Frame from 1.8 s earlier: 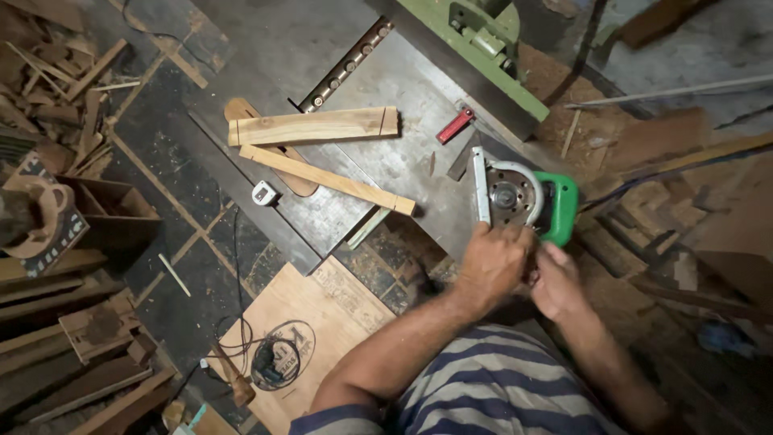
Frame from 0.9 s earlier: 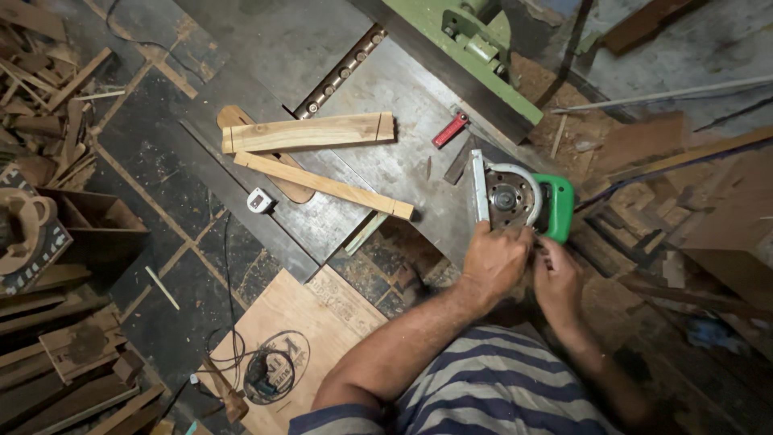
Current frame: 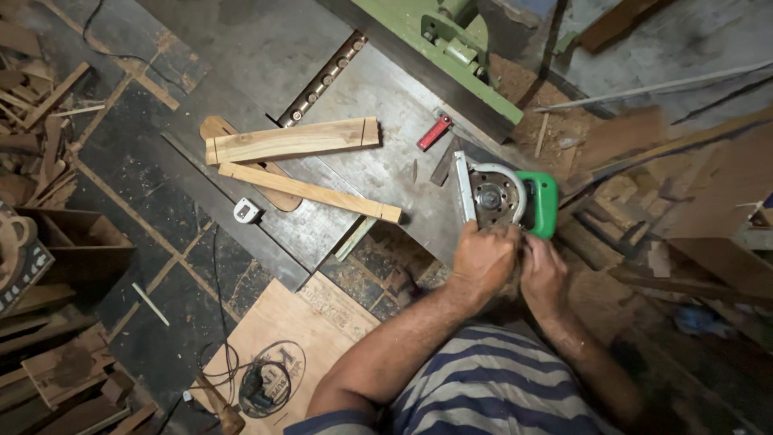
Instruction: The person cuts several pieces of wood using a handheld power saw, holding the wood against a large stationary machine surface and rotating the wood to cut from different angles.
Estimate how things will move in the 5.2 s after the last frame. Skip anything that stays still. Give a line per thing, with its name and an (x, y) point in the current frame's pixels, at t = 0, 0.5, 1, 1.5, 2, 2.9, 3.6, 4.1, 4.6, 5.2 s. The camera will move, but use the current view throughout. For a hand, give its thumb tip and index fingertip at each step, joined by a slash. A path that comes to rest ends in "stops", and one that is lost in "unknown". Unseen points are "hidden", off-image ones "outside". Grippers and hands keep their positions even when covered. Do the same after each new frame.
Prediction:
tan curved wooden piece: (312, 192) (312, 192) (312, 192) (308, 191) (325, 187) (360, 243) (377, 273) (313, 225) (388, 124) (425, 103)
left hand: (510, 244)/(510, 237) (510, 245)/(509, 237) (515, 243)/(513, 238) (332, 196)/(326, 172) (335, 217)/(321, 172) (381, 212)/(386, 206) (403, 284)/(373, 237) (370, 261)/(311, 241) (410, 161)/(396, 147) (437, 141)/(439, 128)
right hand: (528, 245)/(527, 232) (532, 237)/(522, 243) (540, 234)/(533, 247) (551, 270)/(534, 275) (426, 288)/(422, 276) (401, 277)/(396, 258) (484, 248)/(484, 207) (437, 290)/(430, 226) (490, 229)/(501, 199) (475, 190)/(508, 161)

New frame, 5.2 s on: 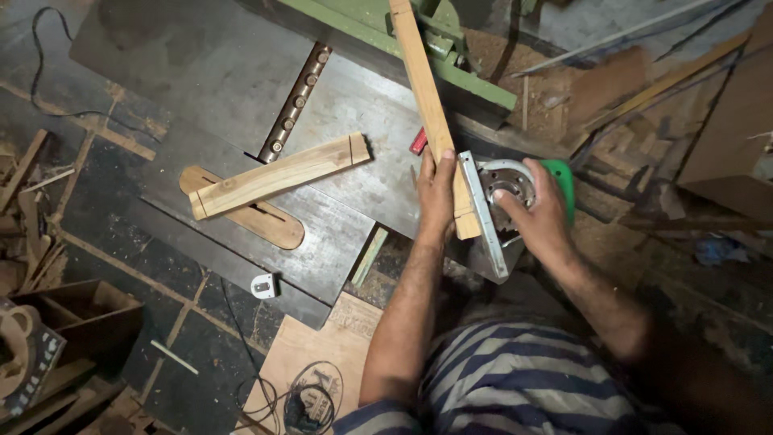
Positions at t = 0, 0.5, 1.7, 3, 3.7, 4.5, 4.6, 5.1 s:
tan curved wooden piece: (434, 118) (438, 124) (422, 144) (428, 146) (426, 149) stops
left hand: (449, 152)/(447, 135) (454, 156)/(449, 140) (461, 176)/(444, 163) (466, 179)/(444, 164) (466, 181)/(423, 166) (462, 181)/(423, 166) stops
right hand: (498, 193)/(526, 157) (501, 210)/(509, 195) (563, 228)/(549, 241) (549, 238)/(551, 235) (551, 233)/(554, 193) (539, 234)/(551, 197) stops

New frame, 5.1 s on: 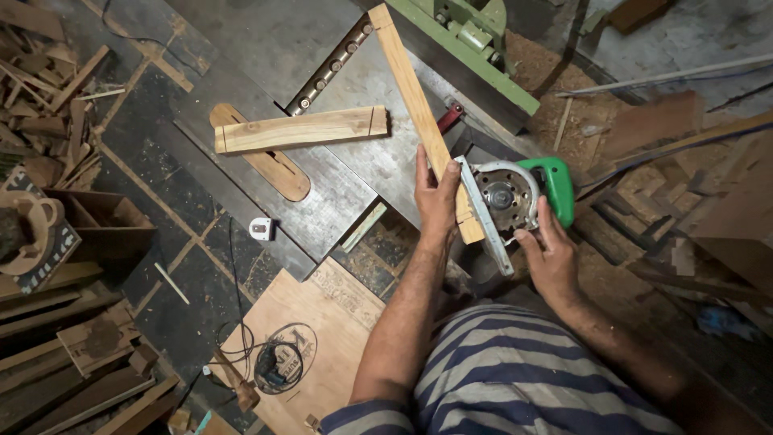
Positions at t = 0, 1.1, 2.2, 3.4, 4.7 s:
tan curved wooden piece: (425, 124) (428, 130) (426, 126) (426, 126) (405, 177)
left hand: (454, 163)/(424, 145) (461, 168)/(423, 152) (463, 170)/(423, 150) (464, 173)/(423, 150) (436, 210)/(424, 191)
right hand: (519, 232)/(543, 199) (516, 235)/(540, 201) (539, 244)/(541, 235) (550, 237)/(534, 250) (583, 185)/(586, 162)

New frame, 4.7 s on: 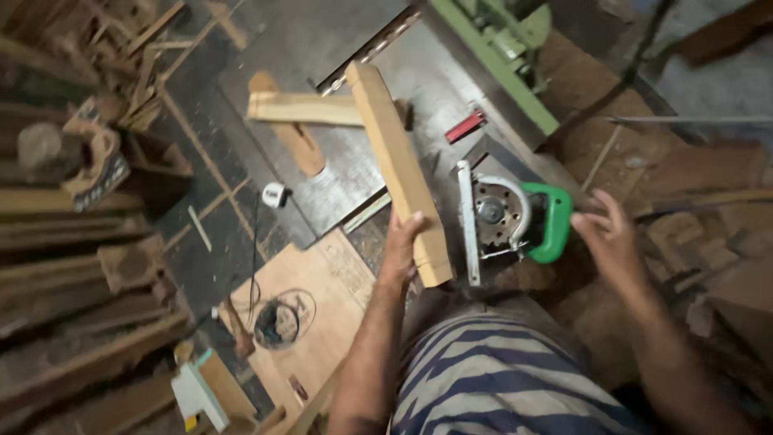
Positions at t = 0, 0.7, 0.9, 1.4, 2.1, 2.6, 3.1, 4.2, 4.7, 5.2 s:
green handheld circular saw: (511, 217) (496, 223) (506, 260) (552, 354) (552, 367) (556, 337) (562, 328) (647, 260) (610, 367) (597, 374)
tan curved wooden piece: (400, 175) (352, 198) (357, 195) (373, 191) (480, 225) (483, 221) (481, 216) (476, 215) (473, 209) (479, 229)
left hand: (421, 214)/(418, 192) (381, 224)/(378, 213) (382, 217)/(378, 210) (389, 229)/(392, 204) (475, 248)/(502, 215) (488, 250)/(504, 209) (487, 246)/(501, 206) (479, 242)/(491, 205) (462, 228)/(478, 186) (457, 277)/(445, 275)
right hand: (579, 220)/(590, 197) (551, 212)/(534, 197) (555, 275)/(556, 245) (598, 379)/(620, 364) (578, 379)/(598, 369) (585, 345)/(603, 339) (594, 333)/(609, 328) (705, 265)/(726, 259) (668, 404)/(687, 396) (659, 433)/(671, 419)

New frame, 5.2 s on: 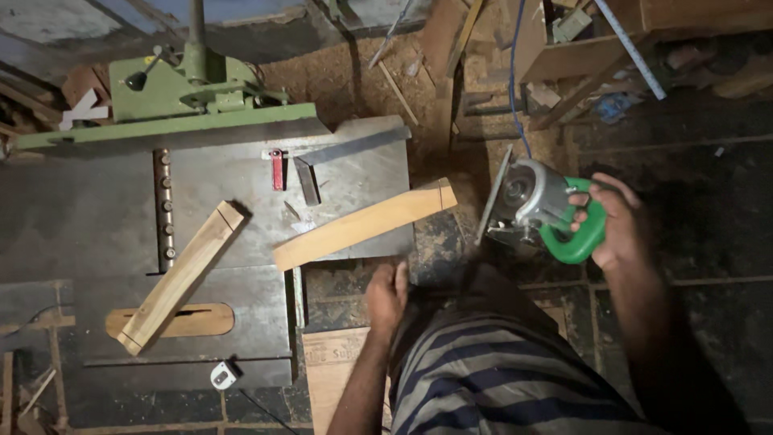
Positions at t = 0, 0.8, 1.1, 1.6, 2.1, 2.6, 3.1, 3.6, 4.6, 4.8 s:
green handheld circular saw: (540, 205) (541, 227) (554, 231) (576, 238) (549, 236) (544, 234) (535, 243) (534, 242) (492, 232) (484, 230)
tan curved wooden piece: (366, 222) (366, 222) (366, 222) (392, 225) (397, 266) (385, 282) (321, 277) (327, 266) (368, 215) (366, 214)
left hand: (402, 265)/(397, 274) (536, 264)/(524, 281) (484, 266)/(463, 272) (398, 244)/(377, 206) (402, 288)/(383, 249) (394, 294)/(370, 262) (315, 287)/(325, 263) (337, 279)/(333, 244) (403, 224)/(385, 186) (402, 223)/(383, 186)
right hand: (597, 190)/(595, 174) (577, 226)/(584, 205) (594, 230)/(600, 208) (619, 231)/(624, 215) (586, 223)/(592, 210) (580, 221)/(585, 207) (570, 226)/(574, 213) (567, 225)/(571, 212) (507, 215)/(513, 199) (499, 214)/(506, 199)

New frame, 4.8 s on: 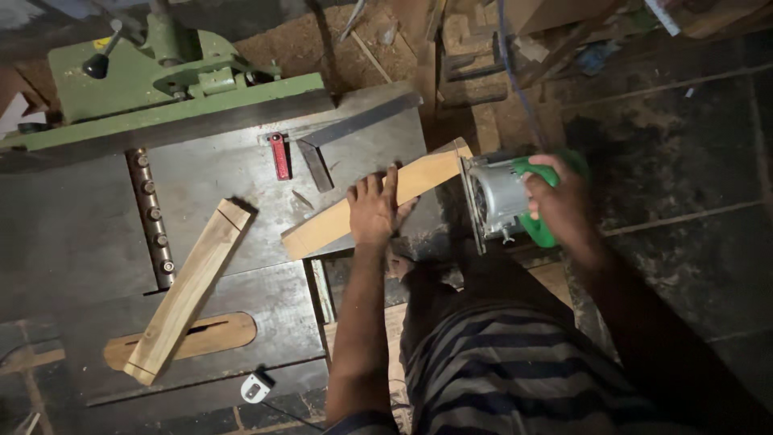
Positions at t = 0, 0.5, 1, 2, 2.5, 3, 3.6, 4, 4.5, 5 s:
green handheld circular saw: (510, 197) (502, 171) (494, 88) (573, 206) (532, 199) (501, 161) (551, 170) (539, 215) (515, 188) (533, 133)
tan curved wooden piece: (377, 198) (373, 199) (372, 201) (385, 204) (382, 208) (380, 213) (383, 213) (380, 214) (380, 220) (382, 221)
left hand: (416, 202)/(390, 165) (411, 201)/(388, 165) (408, 205)/(384, 168) (421, 213)/(395, 175) (423, 215)/(393, 179) (421, 221)/(395, 184) (419, 226)/(393, 185) (420, 224)/(392, 188) (419, 229)/(394, 191) (409, 237)/(393, 200)
right hand: (526, 179)/(529, 162) (518, 149)/(521, 133) (515, 50)/(515, 36) (600, 190)/(594, 171) (542, 185)/(540, 167) (509, 137)/(507, 121) (572, 147)/(569, 125) (554, 195)/(550, 177) (528, 166)/(526, 150) (561, 108)/(558, 88)

